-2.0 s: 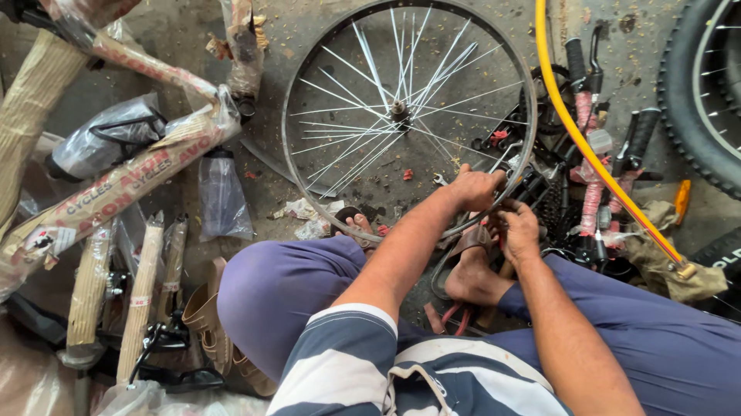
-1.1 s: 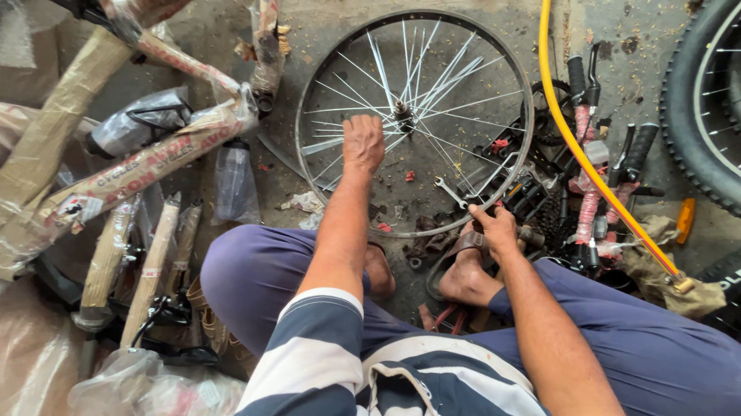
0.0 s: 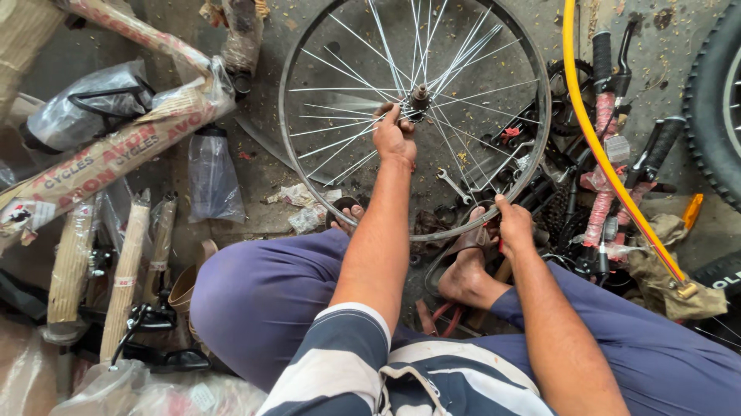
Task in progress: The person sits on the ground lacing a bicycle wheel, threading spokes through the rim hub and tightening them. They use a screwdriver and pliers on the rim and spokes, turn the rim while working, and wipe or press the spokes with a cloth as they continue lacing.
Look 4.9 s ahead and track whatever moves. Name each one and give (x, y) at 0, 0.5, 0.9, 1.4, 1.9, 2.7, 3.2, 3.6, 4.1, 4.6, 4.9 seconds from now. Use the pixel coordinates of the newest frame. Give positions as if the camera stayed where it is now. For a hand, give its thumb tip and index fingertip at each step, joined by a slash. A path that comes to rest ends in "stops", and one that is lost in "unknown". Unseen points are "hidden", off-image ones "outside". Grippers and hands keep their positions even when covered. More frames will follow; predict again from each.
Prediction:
spoked bicycle wheel rim: (417, 109) (418, 108) (421, 109) (427, 123) (434, 124) (414, 117) (414, 122) (416, 120) (419, 117) (427, 121) (431, 124)
left hand: (394, 95)/(384, 92) (386, 111)/(366, 102) (375, 146)/(358, 153) (483, 195)/(484, 196) (491, 212)/(485, 206) (500, 189)/(500, 194) (500, 191)/(499, 197) (504, 192)/(503, 199) (506, 192)/(500, 198) (520, 199)/(511, 205) (520, 201)/(509, 209)
right hand: (499, 191)/(493, 206) (500, 194)/(496, 213) (494, 197)/(493, 209) (482, 216)/(490, 219) (525, 220)/(519, 210) (513, 208)/(513, 204) (506, 208)/(507, 202) (503, 210)/(504, 205) (504, 210)/(506, 204) (505, 205)/(505, 201) (504, 212)/(504, 206)

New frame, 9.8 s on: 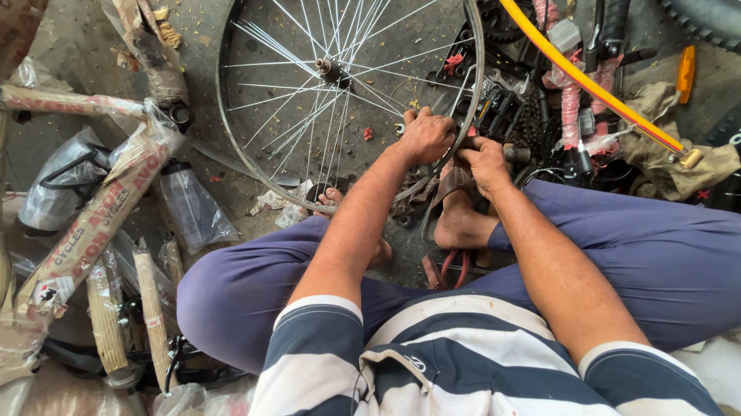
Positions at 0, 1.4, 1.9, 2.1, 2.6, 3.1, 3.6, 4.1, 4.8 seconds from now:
spoked bicycle wheel rim: (345, 81) (345, 72) (345, 73) (345, 72) (344, 72) (346, 71) (345, 72) (345, 79) (314, 137)
left hand: (455, 135)/(451, 134) (458, 127)/(452, 123) (455, 132)/(454, 125) (453, 132)/(453, 123) (452, 132)/(453, 123) (455, 131)/(451, 126) (454, 130)/(455, 123) (466, 143)/(451, 127) (371, 127)/(360, 119)
right hand: (452, 145)/(448, 140) (454, 124)/(450, 123) (454, 128)/(449, 123) (453, 129)/(449, 126) (454, 131)/(456, 126) (453, 130)/(455, 122) (457, 128)/(455, 119) (459, 131)/(453, 121) (469, 160)/(463, 150)

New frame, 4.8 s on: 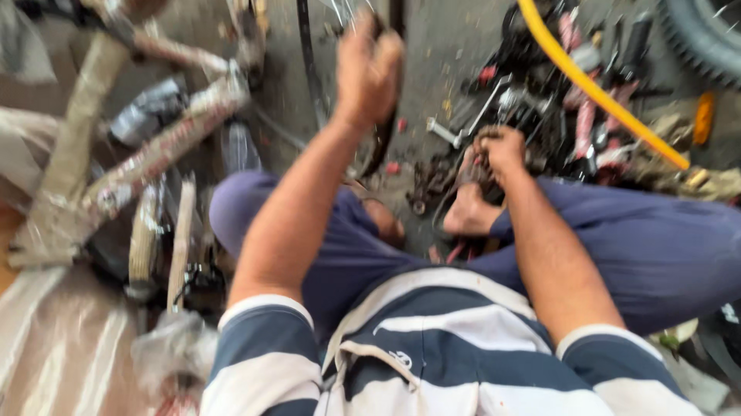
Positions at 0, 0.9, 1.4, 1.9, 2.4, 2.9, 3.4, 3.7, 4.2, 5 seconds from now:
spoked bicycle wheel rim: (351, 40) outside (241, 16) outside (253, 44) (256, 60) (249, 59) (246, 56) (217, 60) (229, 60)
red-handled screwdriver: hidden (487, 146) (522, 126) (566, 101) (622, 69) outside outside outside outside (289, 86)
left hand: (394, 40)/(387, 34) (229, 51)/(229, 45) (250, 52)/(254, 39) (251, 4)/(261, 10) (272, 54)/(277, 34) (283, 63)/(289, 42) (282, 63)/(286, 40) (281, 63)/(286, 40) (250, 68)/(233, 28) (260, 51)/(279, 63)
right hand: (478, 138)/(474, 128) (409, 132)/(408, 130) (552, 71)/(548, 50) (475, 146)/(477, 131) (615, 58)/(630, 43) outside outside (215, 2)/outside (168, 15)/outside (338, 110)/(339, 93)

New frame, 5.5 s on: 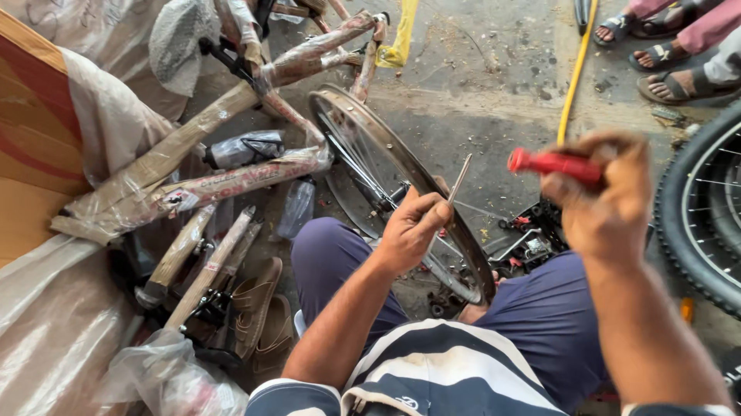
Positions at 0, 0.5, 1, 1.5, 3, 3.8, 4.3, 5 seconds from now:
spoked bicycle wheel rim: (399, 196) (389, 194) (398, 192) (395, 189) (385, 186) (392, 187) stops
red-handled screwdriver: (550, 165) (518, 108) (472, 133) (460, 151) (417, 162) (425, 181) (421, 182) (429, 173)
left hand: (448, 207)/(449, 226) (434, 193)/(430, 217) (429, 191)/(427, 210) (428, 184)/(427, 201) (404, 193)/(414, 183) (408, 194)/(416, 181) stops
right hand: (551, 176)/(583, 147) (521, 111)/(535, 74) (476, 129)/(479, 83) (450, 153)/(462, 107) (434, 170)/(451, 109) (414, 192)/(431, 130) (420, 195)/(433, 144) (421, 192)/(442, 126)

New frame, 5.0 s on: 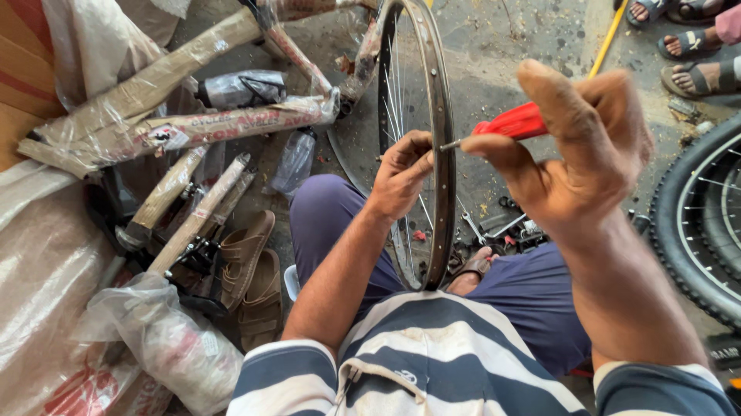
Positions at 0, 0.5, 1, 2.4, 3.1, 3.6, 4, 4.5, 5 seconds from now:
spoked bicycle wheel rim: (416, 144) (417, 144) (421, 143) (430, 144) (455, 98) (427, 120) (414, 145) (426, 159) (448, 165)
red-handled screwdriver: (500, 127) (508, 131) (506, 132) hidden (444, 246) (444, 246) hidden hidden hidden
left hand: (433, 156)/(440, 144) (434, 156)/(441, 145) (439, 155)/(446, 144) (438, 146)/(422, 116) (456, 120)/(431, 87) (457, 120)/(436, 92) (439, 191)/(424, 182) (458, 192)/(462, 186) (480, 190)/(481, 186)

